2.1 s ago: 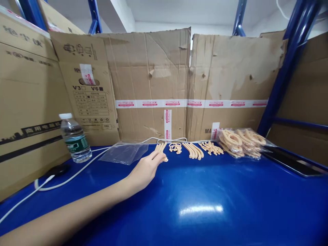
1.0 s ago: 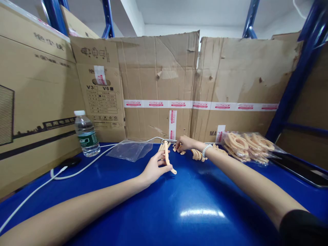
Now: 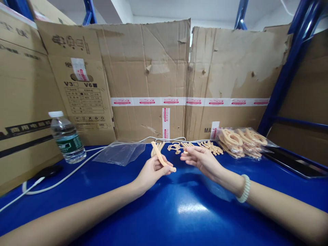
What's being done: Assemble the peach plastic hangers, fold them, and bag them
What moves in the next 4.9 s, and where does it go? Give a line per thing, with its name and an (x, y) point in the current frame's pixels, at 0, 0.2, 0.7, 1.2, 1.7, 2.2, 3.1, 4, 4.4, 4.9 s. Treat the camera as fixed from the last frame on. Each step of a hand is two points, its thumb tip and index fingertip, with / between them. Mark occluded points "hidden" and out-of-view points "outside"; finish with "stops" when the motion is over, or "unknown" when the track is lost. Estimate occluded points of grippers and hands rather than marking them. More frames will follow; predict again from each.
peach hanger arm: (161, 159) (162, 156) (162, 165) (163, 171) (164, 171) (163, 164) (162, 161) (161, 160) (162, 160) (164, 162)
peach hanger hook: (187, 146) (190, 150) (184, 154) (183, 156) (186, 159) (184, 159) (178, 155) (177, 154) (177, 156) (178, 161)
peach hanger arm: (187, 149) (187, 149) (187, 149) (187, 149) (187, 149) (187, 149) (186, 147) (188, 149) (192, 155) (192, 159)
left hand: (175, 167)/(167, 161) (177, 166)/(168, 160) (176, 172)/(170, 169) (177, 174)/(170, 176) (181, 177)/(171, 176) (178, 177)/(171, 166) (180, 171)/(170, 164) (179, 172)/(170, 164) (180, 173)/(169, 164) (181, 178)/(170, 166)
right hand: (186, 150)/(185, 151) (182, 158)/(186, 156) (181, 166)/(181, 168) (181, 170)/(182, 170) (179, 173)/(183, 171) (177, 174)/(181, 173) (189, 156)/(186, 160) (189, 160)/(191, 147) (183, 171)/(182, 162) (181, 176)/(184, 170)

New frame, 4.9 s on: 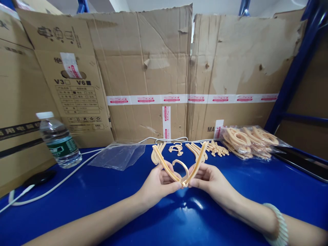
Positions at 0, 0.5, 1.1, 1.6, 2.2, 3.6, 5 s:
peach hanger arm: (165, 167) (161, 166) (161, 162) (166, 177) (166, 170) stops
peach hanger hook: (182, 167) (180, 158) (181, 150) (181, 163) (179, 158) (178, 155) (178, 155)
peach hanger arm: (198, 165) (203, 163) (198, 166) (198, 176) (198, 169) (197, 165) (197, 164)
left hand: (186, 186)/(172, 171) (182, 177)/(168, 171) (160, 162)/(156, 159) (160, 176)/(158, 175) (157, 168)/(159, 167) (153, 167)/(157, 166) (152, 163)/(155, 163)
right hand: (186, 185)/(188, 176) (186, 175)/(191, 171) (209, 167)/(211, 165) (213, 175)/(213, 175) (213, 170)/(212, 169) (210, 164)/(216, 166) (214, 165)/(222, 166)

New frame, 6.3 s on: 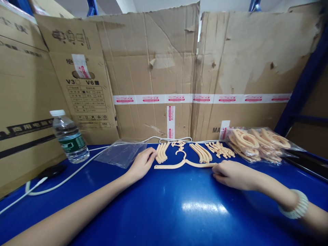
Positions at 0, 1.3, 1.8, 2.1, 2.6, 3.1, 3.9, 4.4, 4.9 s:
peach hanger arm: (165, 150) (165, 150) (165, 150) (165, 150) (156, 149) (178, 160) (165, 173) (166, 176) (167, 176)
peach hanger hook: (181, 143) (179, 143) (178, 135) (174, 134) (184, 135) (199, 154) (192, 160) (192, 161) (193, 165)
left hand: (155, 153)/(156, 158) (151, 161)/(159, 161) (152, 160)/(159, 162) (153, 160)/(160, 162) (156, 157)/(161, 161) (180, 175)/(183, 169) (185, 179)/(177, 179) (184, 183)/(177, 184) (187, 185)/(179, 185)
right hand: (216, 174)/(223, 182) (178, 146)/(176, 144) (175, 140)/(174, 136) (172, 142)/(171, 138) (184, 130)/(182, 131) (196, 161)/(199, 148) (188, 172)/(189, 174) (188, 174)/(190, 176) (184, 178)/(189, 178)

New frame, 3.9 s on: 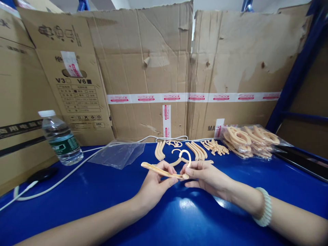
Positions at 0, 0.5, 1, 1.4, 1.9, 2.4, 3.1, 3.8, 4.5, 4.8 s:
peach hanger arm: (161, 172) (161, 175) (163, 175) (163, 169) (161, 166) (161, 165) (162, 167) (164, 167) (162, 168) (150, 154)
peach hanger hook: (187, 158) (186, 159) (188, 163) (187, 164) (181, 159) (181, 159) (179, 160) (180, 163) (182, 158) (166, 144)
peach hanger arm: (194, 150) (194, 150) (194, 150) (194, 150) (193, 149) (197, 141) (198, 154) (197, 162) (202, 165) (190, 160)
left hand: (180, 177)/(172, 177) (180, 181)/(172, 182) (182, 183)/(174, 183) (183, 184)/(176, 174) (181, 180)/(173, 172) (181, 179)/(171, 170) (183, 180)/(169, 171) (185, 183)/(171, 173) (183, 181)/(169, 171) (168, 159)/(160, 158)
right hand: (183, 171)/(184, 172) (182, 172)/(185, 174) (179, 176)/(185, 176) (177, 179)/(185, 180) (197, 155)/(195, 155) (199, 138)/(198, 140) (190, 169)/(188, 168) (186, 183)/(185, 181) (183, 181)/(191, 180) (203, 157)/(206, 154)

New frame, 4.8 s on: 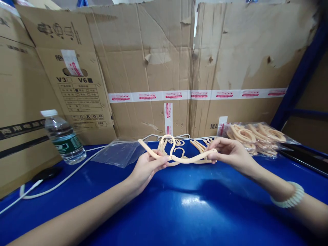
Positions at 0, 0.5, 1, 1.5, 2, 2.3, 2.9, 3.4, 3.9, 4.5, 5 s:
peach hanger arm: (153, 153) (165, 163) (167, 169) stops
peach hanger hook: (169, 142) (183, 149) (182, 153) stops
peach hanger arm: (194, 159) (199, 167) (199, 167) (200, 166) (203, 166) (203, 166) (201, 166) stops
left hand: (170, 158)/(162, 156) (163, 163)/(159, 161) (161, 168)/(160, 169) (161, 167)/(164, 165) (189, 236)/(199, 231) (182, 225)/(195, 217) (162, 165)/(164, 161) (165, 166)/(165, 166) (160, 160)/(162, 158) (150, 158)/(162, 155) (149, 159)/(162, 153)
right hand: (207, 156)/(210, 152) (212, 167)/(216, 167) (213, 168)/(216, 168) (214, 166)/(222, 164) outside/(158, 238) outside (211, 166)/(207, 158) (208, 165)/(211, 163) (208, 166)/(211, 162) (207, 192)/(211, 191) (210, 193)/(212, 192)

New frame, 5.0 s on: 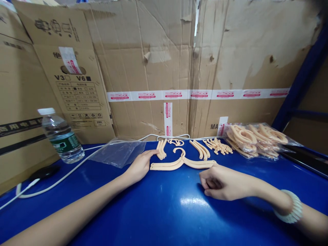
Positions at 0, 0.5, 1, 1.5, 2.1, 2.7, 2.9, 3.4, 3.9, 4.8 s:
peach hanger arm: (158, 148) (158, 148) (158, 148) (158, 148) (158, 148) (153, 149) (153, 145) (179, 164) (164, 179) (165, 185)
peach hanger hook: (179, 143) (179, 143) (179, 143) (179, 143) (177, 142) (192, 150) (191, 154) (195, 154) (194, 162) (191, 165)
left hand: (148, 159)/(161, 153) (149, 159)/(162, 154) (149, 159)/(162, 154) (149, 160)/(162, 154) (148, 160)/(162, 156) (154, 158)/(158, 160) (155, 152)/(160, 155) (182, 177)/(178, 156) (184, 185)/(174, 186) (185, 188)/(176, 192)
right hand: (209, 195)/(211, 194) (209, 194)/(211, 194) (205, 192)/(210, 192) (182, 142)/(181, 141) (174, 142)/(174, 141) (199, 156)/(197, 153) (199, 159)/(195, 156) (194, 170)/(199, 166) (190, 177)/(187, 178) (189, 178)/(192, 181)

